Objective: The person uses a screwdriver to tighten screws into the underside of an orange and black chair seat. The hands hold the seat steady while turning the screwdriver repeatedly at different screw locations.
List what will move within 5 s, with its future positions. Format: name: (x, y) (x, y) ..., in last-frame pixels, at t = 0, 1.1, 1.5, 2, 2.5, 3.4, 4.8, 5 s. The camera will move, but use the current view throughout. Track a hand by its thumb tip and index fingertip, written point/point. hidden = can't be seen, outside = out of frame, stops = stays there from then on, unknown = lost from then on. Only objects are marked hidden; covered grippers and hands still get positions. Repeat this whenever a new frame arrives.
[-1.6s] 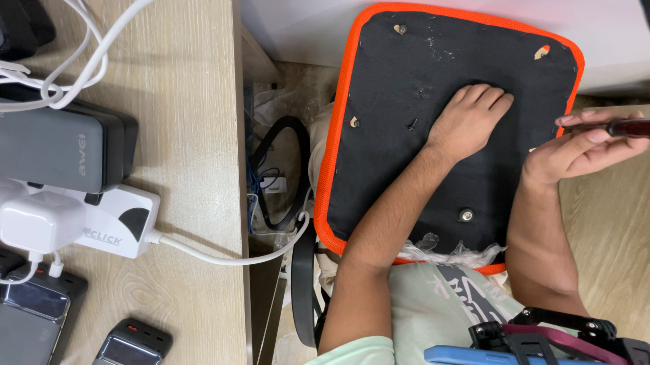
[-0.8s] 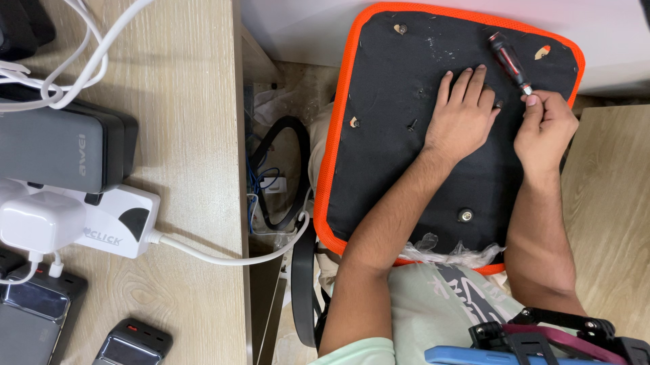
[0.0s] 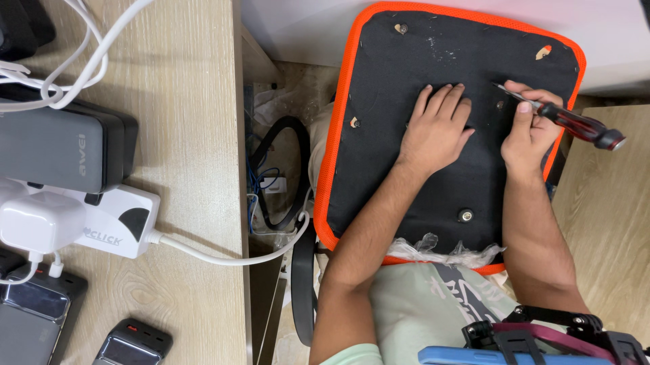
orange and black chair seat: (447, 140) (456, 138) (462, 137) (458, 135) (453, 136) stops
red and black screwdriver: (557, 114) (570, 98) (557, 85) (529, 83) (515, 72) (508, 71) (508, 86) (504, 86)
small black screw: (412, 125) (412, 125) (412, 125) (427, 123) (442, 121) (435, 94) (443, 93) (444, 92)
left hand: (471, 132)/(466, 102) (440, 133)/(435, 115) (433, 121)/(439, 106) (431, 101)/(434, 82) (432, 132)/(439, 116) (434, 96)/(433, 89) (435, 98)/(434, 85) (438, 99)/(436, 85)
right hand: (524, 101)/(528, 95) (531, 98)/(547, 86) (518, 88)/(532, 73) (487, 83)/(503, 69) (480, 81)/(490, 64) (475, 86)/(481, 72) (469, 88)/(483, 69) (465, 87)/(477, 70)

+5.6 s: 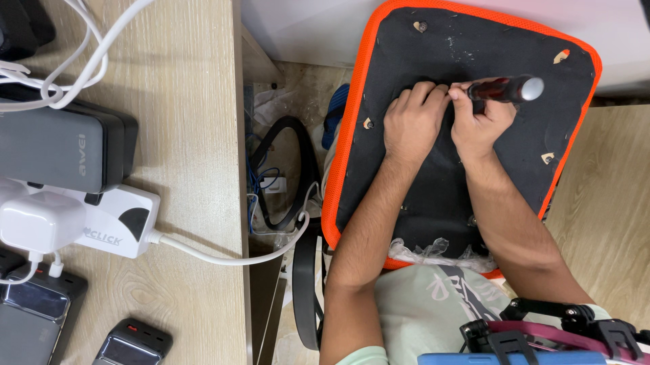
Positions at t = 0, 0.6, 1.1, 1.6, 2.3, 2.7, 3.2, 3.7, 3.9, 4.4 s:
red and black screwdriver: (490, 89) (499, 89) (494, 90) (509, 85) (507, 79) (502, 89) (494, 86) (489, 89) (493, 92) (484, 92)

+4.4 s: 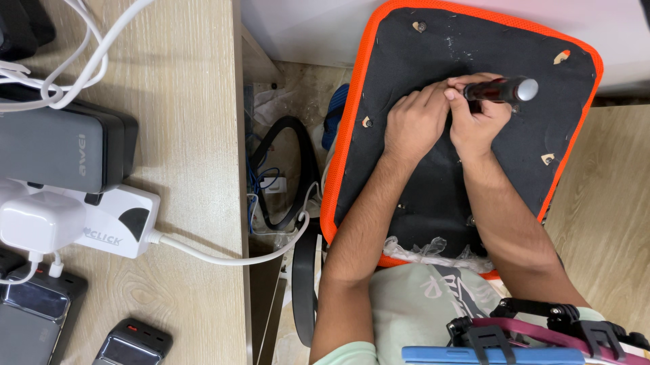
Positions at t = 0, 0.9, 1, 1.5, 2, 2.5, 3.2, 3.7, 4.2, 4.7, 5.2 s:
red and black screwdriver: (484, 91) (480, 89) (478, 89) (477, 85) (491, 84) (493, 85) (489, 80) (498, 83) stops
right hand: (447, 88)/(454, 86) (450, 88)/(450, 80) (449, 86)/(448, 84) (452, 86)/(451, 82) (452, 85)/(455, 78) (446, 85)/(456, 83) (464, 84)/(455, 78) (459, 86)/(461, 79) (452, 85)/(459, 82) (456, 85)/(459, 84) (464, 87)/(466, 83)

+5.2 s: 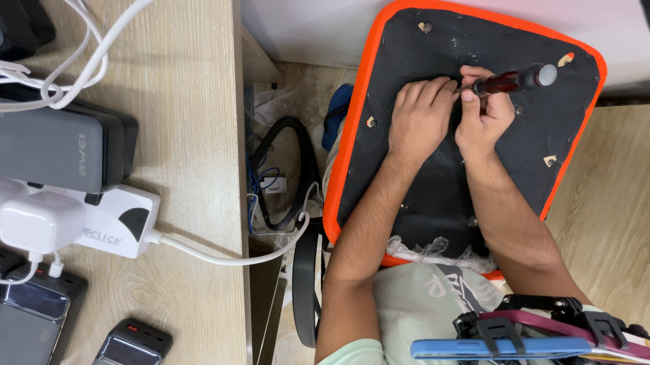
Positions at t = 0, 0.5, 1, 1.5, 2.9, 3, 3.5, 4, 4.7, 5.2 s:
red and black screwdriver: (499, 84) (499, 88) (487, 80) (469, 94) (484, 87) (484, 88) (480, 85) (478, 77) (472, 86) (476, 84)
left hand: (457, 94)/(452, 83) (452, 96)/(450, 81) (444, 98)/(449, 79) (437, 96)/(438, 81) (443, 95)/(445, 84) stops
right hand: (465, 87)/(466, 83) (462, 87)/(469, 79) (461, 88)/(458, 79) (438, 93)/(449, 91) (450, 87)/(450, 80) (449, 85)/(449, 83) (446, 83)/(448, 83) (452, 84)/(450, 79) (449, 86)/(449, 86) (448, 85)/(451, 86)

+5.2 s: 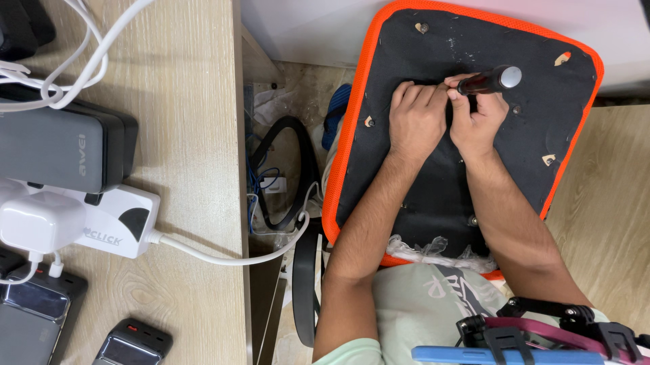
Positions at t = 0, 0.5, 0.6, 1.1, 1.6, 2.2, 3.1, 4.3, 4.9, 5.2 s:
red and black screwdriver: (476, 84) (482, 85) (481, 86) (483, 88) (483, 86) (483, 86) (493, 83) (496, 87) (490, 86) (487, 89)
right hand: (448, 85)/(452, 86) (458, 87)/(455, 80) (458, 86)/(452, 83) (453, 90)/(459, 83) (471, 98)/(471, 66) (464, 91)/(464, 77) (465, 89)/(479, 76) (466, 89)/(470, 76) (461, 88)/(468, 76) (461, 95)/(467, 74)

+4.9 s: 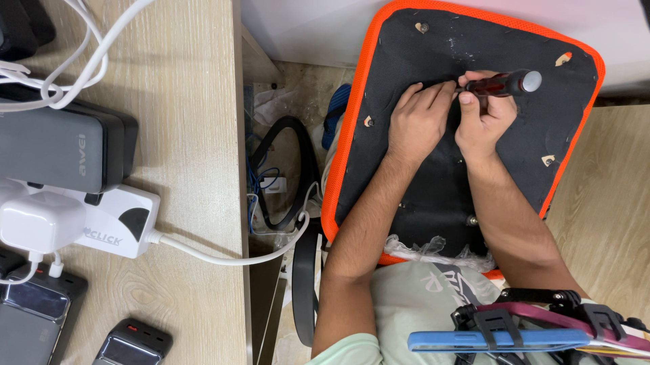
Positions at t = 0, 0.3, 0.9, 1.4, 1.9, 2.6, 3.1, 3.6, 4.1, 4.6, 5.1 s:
right hand: (461, 88)/(467, 76) (460, 95)/(466, 74) (468, 98)/(471, 70) (458, 91)/(462, 76) (450, 95)/(461, 79) (454, 95)/(463, 77) (455, 95)/(474, 79) (457, 95)/(472, 78) (462, 93)/(480, 75) (463, 93)/(472, 76) (468, 94)/(469, 71)

